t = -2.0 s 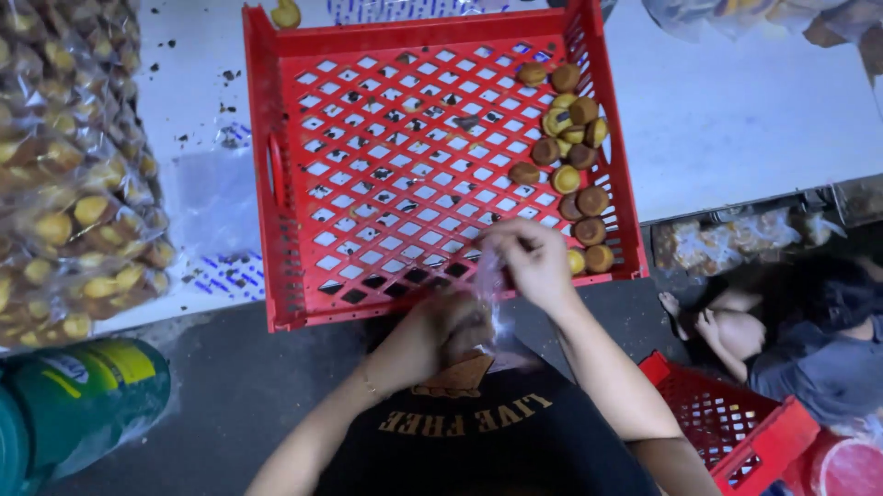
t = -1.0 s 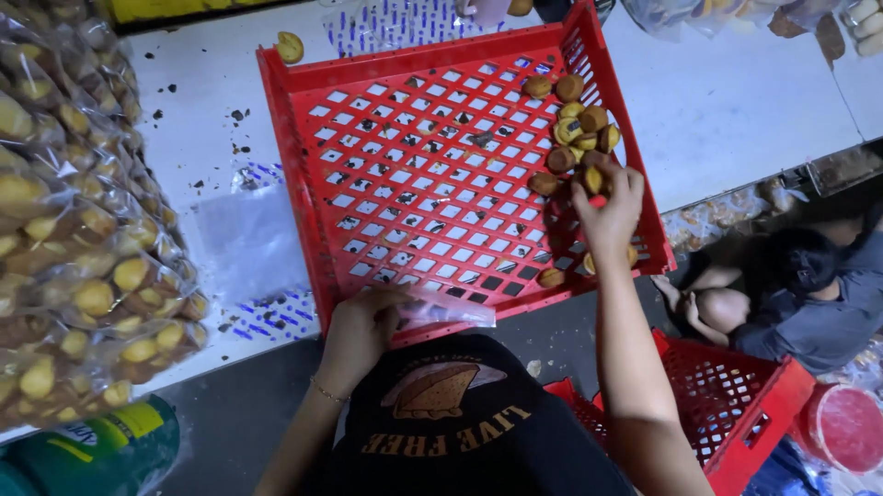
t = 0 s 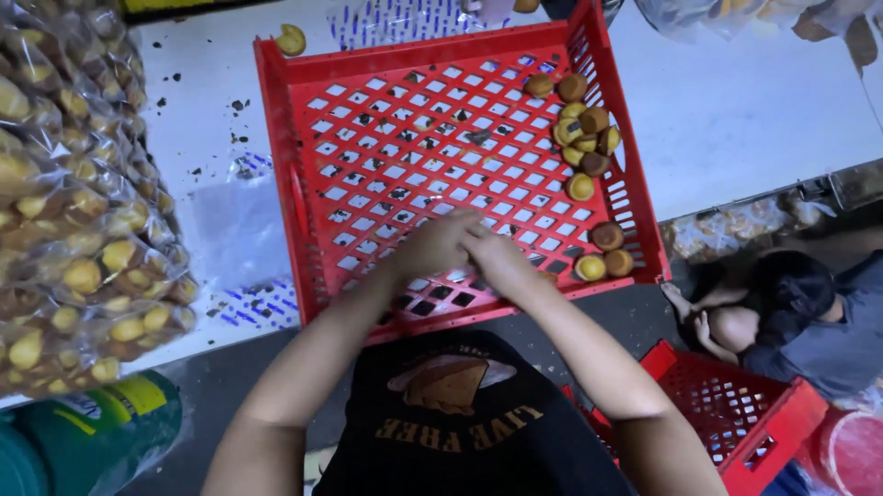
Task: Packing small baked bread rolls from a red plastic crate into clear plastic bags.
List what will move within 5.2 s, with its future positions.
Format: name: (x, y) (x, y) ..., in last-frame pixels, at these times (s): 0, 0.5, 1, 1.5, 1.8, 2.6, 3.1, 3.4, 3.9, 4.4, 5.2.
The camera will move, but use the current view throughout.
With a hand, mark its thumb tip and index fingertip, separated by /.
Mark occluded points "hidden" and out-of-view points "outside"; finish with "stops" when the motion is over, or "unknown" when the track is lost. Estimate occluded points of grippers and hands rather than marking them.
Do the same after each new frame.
clear plastic bag: (462, 255) (488, 248) (493, 256) (473, 259) (404, 273) outside hidden hidden hidden hidden hidden
clear plastic bag: hidden hidden hidden hidden hidden hidden hidden (244, 234) (240, 225) (533, 284) (456, 276)
handful of small bread rolls: (521, 229) (483, 257) hidden hidden hidden hidden hidden hidden hidden hidden hidden
small yellow bread roll: (581, 187) (549, 205) (512, 225) (470, 248) (403, 263) hidden hidden hidden hidden hidden hidden
left hand: (472, 258)/(483, 222) (477, 276)/(490, 234) (487, 279)/(501, 228) (462, 285)/(477, 226) (368, 258)/(378, 248) outside outside (298, 267)/(284, 263) (237, 239)/(245, 239) (509, 299)/(515, 294) (403, 295)/(420, 274)
right hand: (470, 262)/(448, 229) (539, 206)/(528, 196) (501, 278)/(496, 276) (493, 268)/(481, 242) (417, 269)/(420, 242) (337, 231)/(337, 218) (375, 254)/(374, 241) (350, 271)/(343, 262) (389, 287)/(379, 275) (525, 236)/(517, 231) (542, 196)/(544, 184)

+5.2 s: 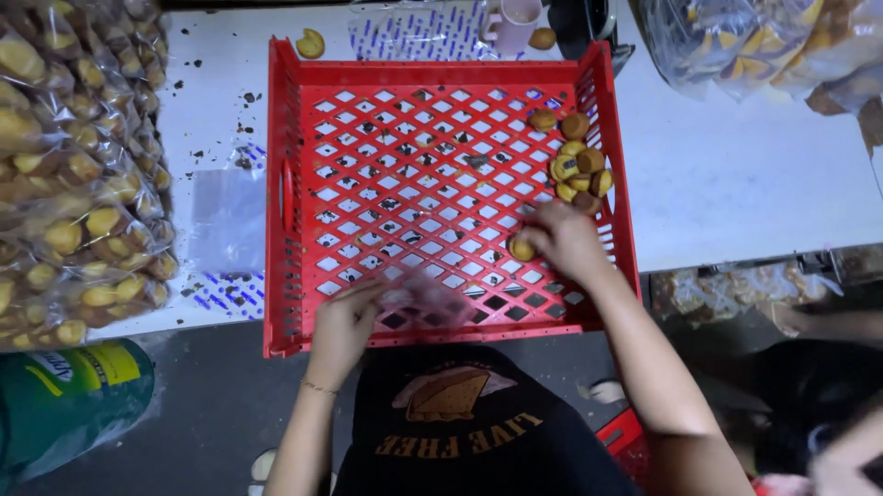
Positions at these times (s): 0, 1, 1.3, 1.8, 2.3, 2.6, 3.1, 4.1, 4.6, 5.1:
clear plastic bag: (422, 295) (362, 313) (345, 323) (325, 317) (408, 274) (413, 265) (456, 288) (358, 279) hidden hidden
handful of small bread rolls: hidden hidden hidden (448, 250) (470, 205) (409, 257) (449, 297) hidden hidden hidden
left hand: (367, 306)/(389, 288) (304, 297)/(321, 291) (292, 306)/(309, 308) (289, 298)/(330, 292) (383, 274)/(407, 257) (439, 306)/(454, 275) (437, 315)/(454, 265) (353, 283)/(356, 252) unknown
right hand: (524, 230)/(529, 220) (554, 146)/(572, 129) (548, 196)/(563, 173) (442, 259)/(451, 226) (457, 230)/(489, 181) (423, 296)/(414, 269) (488, 279)/(495, 257) (386, 280)/(394, 265) (345, 224)/(344, 213) (394, 272)/(397, 263)

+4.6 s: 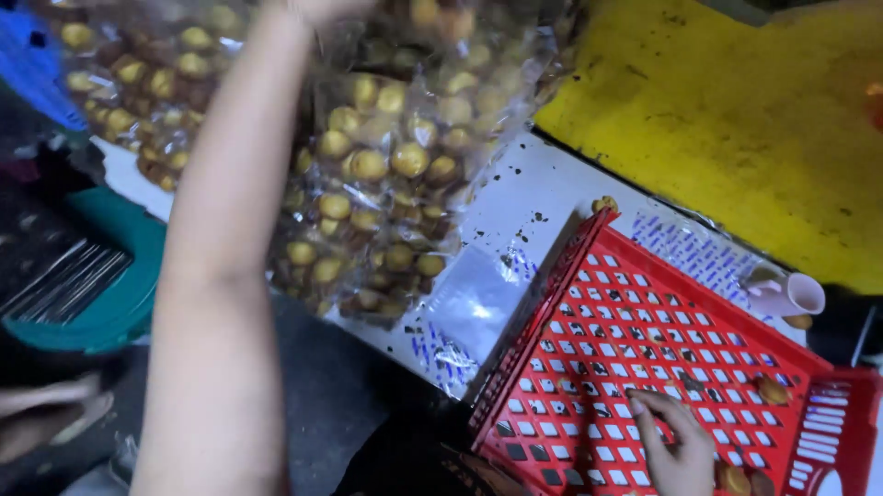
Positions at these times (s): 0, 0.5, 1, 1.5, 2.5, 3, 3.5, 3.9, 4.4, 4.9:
clear plastic bag: hidden (498, 279) (489, 301) outside outside outside outside (653, 478) outside outside
handful of small bread rolls: hidden outside outside outside (759, 485) (836, 398) (732, 406) (615, 445) outside outside
right hand: (637, 408)/(633, 393) (646, 473)/(644, 461) (561, 397)/(563, 379) outside/(648, 478) (763, 493)/(789, 489) (814, 407)/(863, 404) (728, 430)/(768, 413) outside/(631, 492) outside outside

